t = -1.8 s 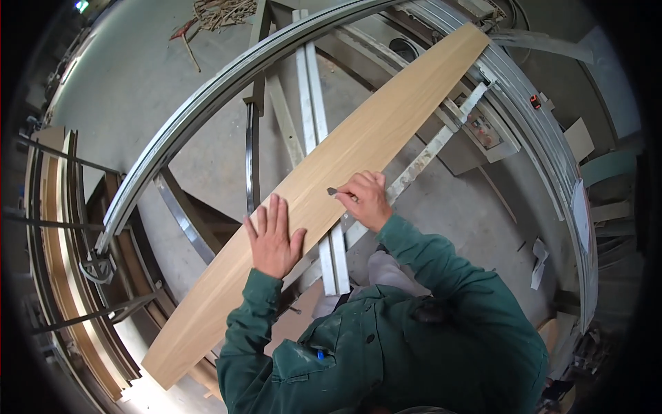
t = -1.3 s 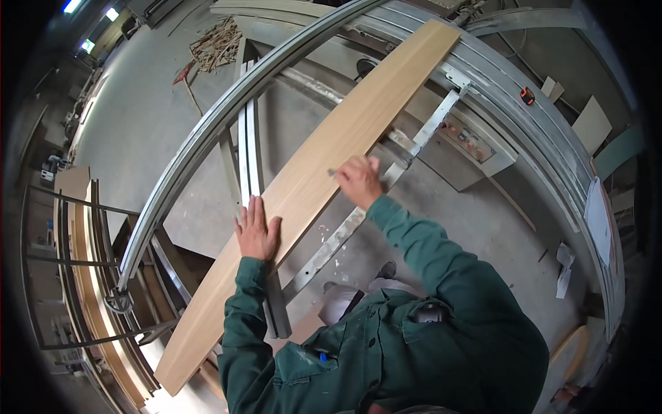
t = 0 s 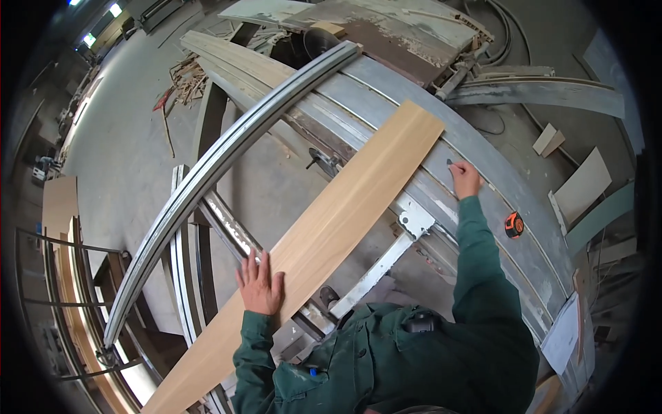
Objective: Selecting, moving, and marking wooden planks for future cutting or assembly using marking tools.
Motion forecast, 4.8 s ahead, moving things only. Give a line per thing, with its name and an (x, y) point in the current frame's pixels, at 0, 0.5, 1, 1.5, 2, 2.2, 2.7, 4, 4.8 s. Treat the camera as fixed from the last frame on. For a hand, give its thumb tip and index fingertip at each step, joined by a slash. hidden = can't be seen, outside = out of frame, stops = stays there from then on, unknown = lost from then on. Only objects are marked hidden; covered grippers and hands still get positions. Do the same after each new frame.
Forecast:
long light wooden plank: (297, 259) (265, 307) (289, 289) (252, 276) (222, 284) (202, 265) (180, 263) (170, 268) (217, 203)
left hand: (281, 276)/(263, 253) (232, 367)/(224, 384) (214, 377)/(219, 365) (255, 305)/(263, 298) (220, 320)/(217, 323) (197, 297)/(197, 304) (177, 302)/(170, 315) (162, 298)/(163, 313) (194, 236)/(171, 231)
right hand: (451, 168)/(454, 168) (370, 197)/(365, 177) (352, 204)/(346, 181) (361, 149)/(361, 133) (353, 135)/(352, 116) (338, 127)/(342, 107) (332, 141)/(338, 132) (284, 141)/(286, 145) (274, 174)/(281, 175)

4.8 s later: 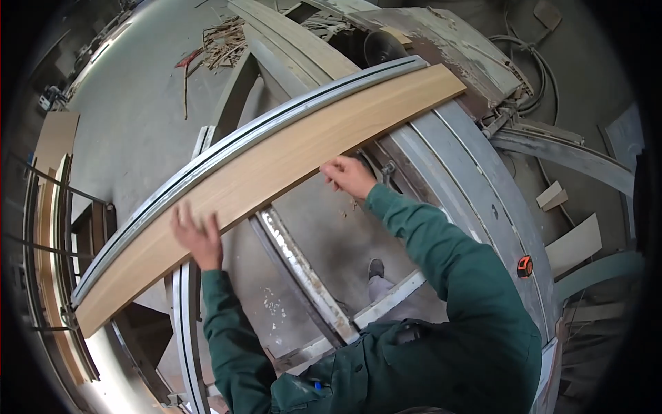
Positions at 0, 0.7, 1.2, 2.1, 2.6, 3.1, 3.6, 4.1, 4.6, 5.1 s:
long light wooden plank: (248, 183) (307, 146) (294, 146) (255, 175) (283, 150) (283, 143) (289, 140) (285, 139) (281, 137) (278, 136)
sliding saw carriage with aluminium fence: (228, 148) (278, 117) (273, 116) (236, 139) (265, 119) (271, 113) (274, 111) (271, 110) stops
left hand: (210, 214)/(183, 202) (300, 123)/(272, 109) (338, 101)/(304, 91) (340, 100)/(307, 93) (340, 97)/(306, 89) (338, 98)/(305, 85) (334, 100)/(303, 85) stops
right hand: (322, 167)/(325, 170) (375, 102)/(376, 85) (367, 99)/(370, 87) (370, 99)/(372, 89) (372, 95)/(374, 85) (370, 92)/(371, 83) (369, 92)/(372, 84) (368, 93)/(370, 85) (366, 92)/(368, 84) (363, 91)/(365, 84)

